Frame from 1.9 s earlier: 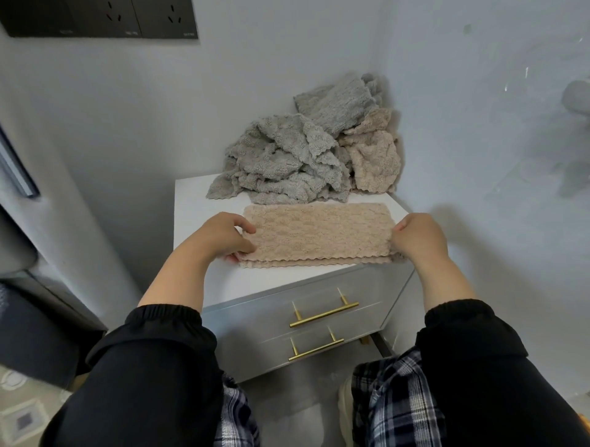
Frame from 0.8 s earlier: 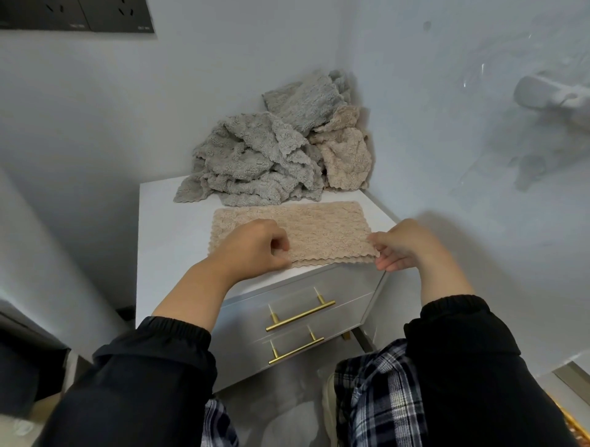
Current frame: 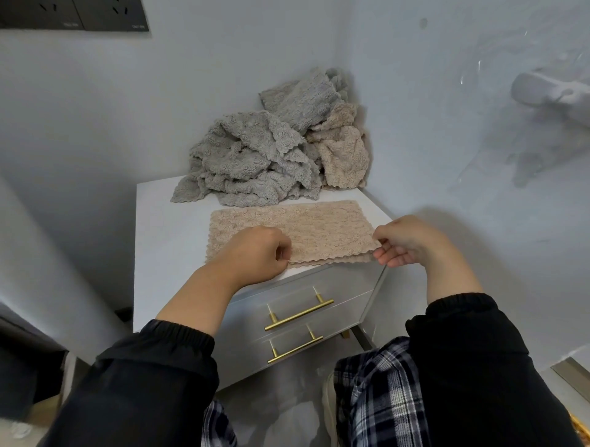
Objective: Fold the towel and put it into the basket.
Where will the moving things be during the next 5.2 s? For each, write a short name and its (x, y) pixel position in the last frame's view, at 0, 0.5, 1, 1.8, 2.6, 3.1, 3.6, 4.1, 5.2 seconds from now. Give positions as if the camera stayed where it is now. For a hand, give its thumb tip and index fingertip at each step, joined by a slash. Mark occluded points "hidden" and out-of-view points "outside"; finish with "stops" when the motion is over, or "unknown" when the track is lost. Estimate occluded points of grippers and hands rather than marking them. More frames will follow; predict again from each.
beige textured towel: (290, 233) (293, 234) (304, 261) (305, 246) (294, 247) (299, 256) (301, 259) (291, 239) (293, 245)
left hand: (282, 256)/(285, 260) (278, 232)/(277, 218) (296, 239)/(280, 251) (284, 196)/(288, 203) (242, 189)/(252, 192) (257, 219)/(253, 215) (262, 228)/(256, 214) (246, 205)/(248, 199) (269, 230)/(253, 215)
right hand: (374, 239)/(377, 245) (360, 235)/(374, 253) (354, 214)/(355, 216) (321, 187)/(313, 180) (314, 176)/(312, 183) (317, 210)/(318, 204) (314, 219)/(309, 204) (313, 203)/(311, 193) (313, 229)/(318, 230)

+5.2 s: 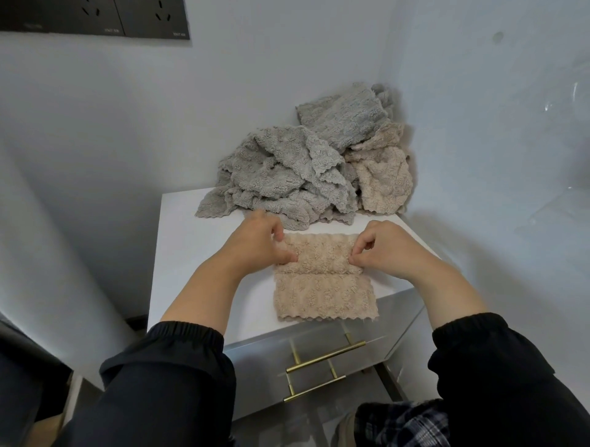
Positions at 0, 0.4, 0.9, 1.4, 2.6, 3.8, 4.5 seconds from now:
beige textured towel: (324, 277) (322, 276) (322, 244) (324, 251) (336, 248) outside outside
left hand: (298, 258)/(282, 239) (294, 261)/(288, 234) (290, 238)/(293, 213) (303, 221)/(299, 233) (328, 259)/(318, 237) outside outside
right hand: (347, 260)/(354, 262) (350, 258)/(345, 239) (354, 237)/(352, 220) (347, 226)/(353, 237) (345, 244)/(341, 223) outside outside

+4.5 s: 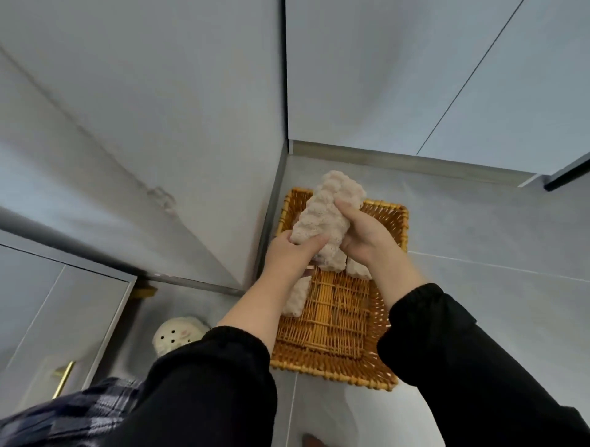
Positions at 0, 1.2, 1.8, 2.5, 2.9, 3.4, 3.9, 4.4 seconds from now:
beige textured towel: (327, 217) (324, 295) (326, 298) (326, 298) hidden hidden hidden hidden
left hand: (327, 232)/(315, 232) (269, 273)/(268, 281) (293, 245)/(292, 227) (115, 281)/(75, 188) unknown
right hand: (332, 201)/(323, 202) (332, 282)/(337, 286) (344, 243)/(341, 242) (179, 147)/(146, 111) outside outside outside unknown

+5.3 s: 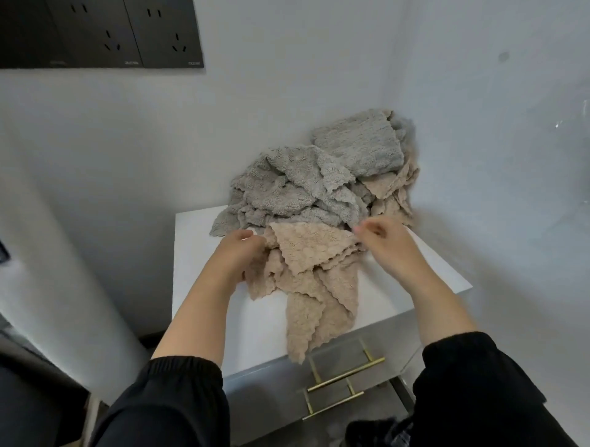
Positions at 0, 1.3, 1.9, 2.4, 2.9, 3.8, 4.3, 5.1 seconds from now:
beige textured towel: (309, 277) (333, 305) (327, 299) (327, 298) (325, 300) (331, 264) (335, 271) (338, 275)
left hand: (264, 239)/(257, 233) (308, 266)/(292, 271) (295, 295)/(289, 243) (290, 265)/(283, 248) (249, 249)/(242, 229) (261, 219)/(265, 222) (271, 271)/(266, 256) (251, 277)/(260, 256)
right hand: (350, 225)/(352, 223) (378, 255)/(368, 262) (395, 238)/(397, 216) (380, 246)/(375, 242) (381, 241)/(393, 221) (394, 223)/(397, 221) (410, 260)/(421, 253) (433, 274)/(431, 279)

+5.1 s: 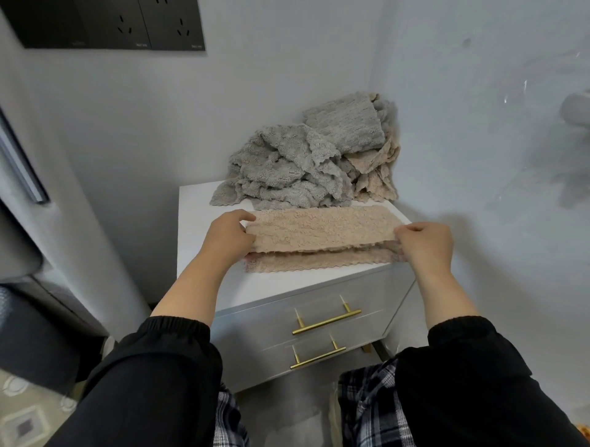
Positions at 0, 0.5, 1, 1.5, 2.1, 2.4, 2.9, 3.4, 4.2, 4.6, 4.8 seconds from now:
beige textured towel: (323, 239) (321, 236) (322, 237) (321, 238) (322, 241) (322, 240) (321, 239) (321, 240) (322, 241) (327, 259) (329, 266)
left hand: (246, 236)/(253, 220) (313, 259)/(311, 250) (312, 256)/(312, 257) (309, 258)/(311, 263) (307, 266)/(312, 270) (305, 264)/(311, 264) (307, 262)/(312, 264) (308, 259)/(314, 259) (307, 249)/(306, 237) (317, 243)/(297, 246) (326, 243)/(322, 233)
right hand: (404, 236)/(403, 242) (406, 245)/(399, 243) (405, 248)/(400, 243) (408, 247)/(402, 245) (406, 258)/(406, 257) (412, 253)/(408, 253) (403, 249)/(399, 256) (413, 246)/(404, 248) (407, 241)/(414, 260) (397, 238)/(398, 263) (403, 229)/(410, 232)

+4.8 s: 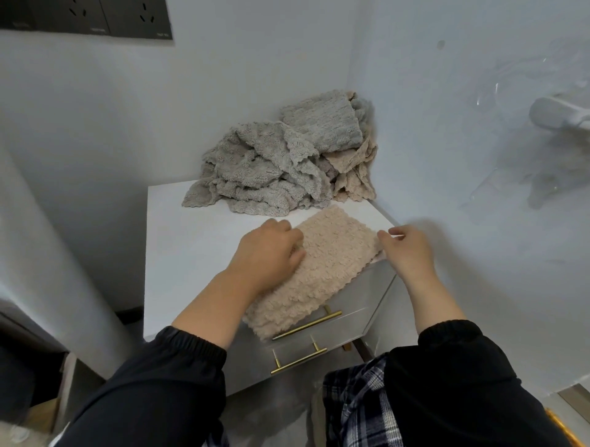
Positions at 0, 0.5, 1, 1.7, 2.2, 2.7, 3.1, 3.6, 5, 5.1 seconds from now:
beige textured towel: (309, 268) (298, 275) (294, 276) (292, 269) (291, 266) (293, 272) (293, 277) (293, 279) (293, 256) (294, 257)
left hand: (306, 245)/(302, 235) (291, 239)/(283, 246) (290, 230)/(272, 234) (262, 213)/(261, 212) (246, 209)/(249, 206) (262, 214)/(250, 212) (253, 237)/(255, 218) (257, 245)/(259, 235) (273, 237)/(263, 224) (273, 237)/(264, 219)
right hand: (381, 229)/(388, 231) (328, 233)/(336, 220) (326, 239)/(342, 248) (305, 217)/(310, 200) (312, 210)/(316, 205) (306, 218)/(314, 217) (320, 234)/(319, 221) (318, 242)/(322, 231) (307, 235)/(323, 236) (308, 236)/(323, 235)

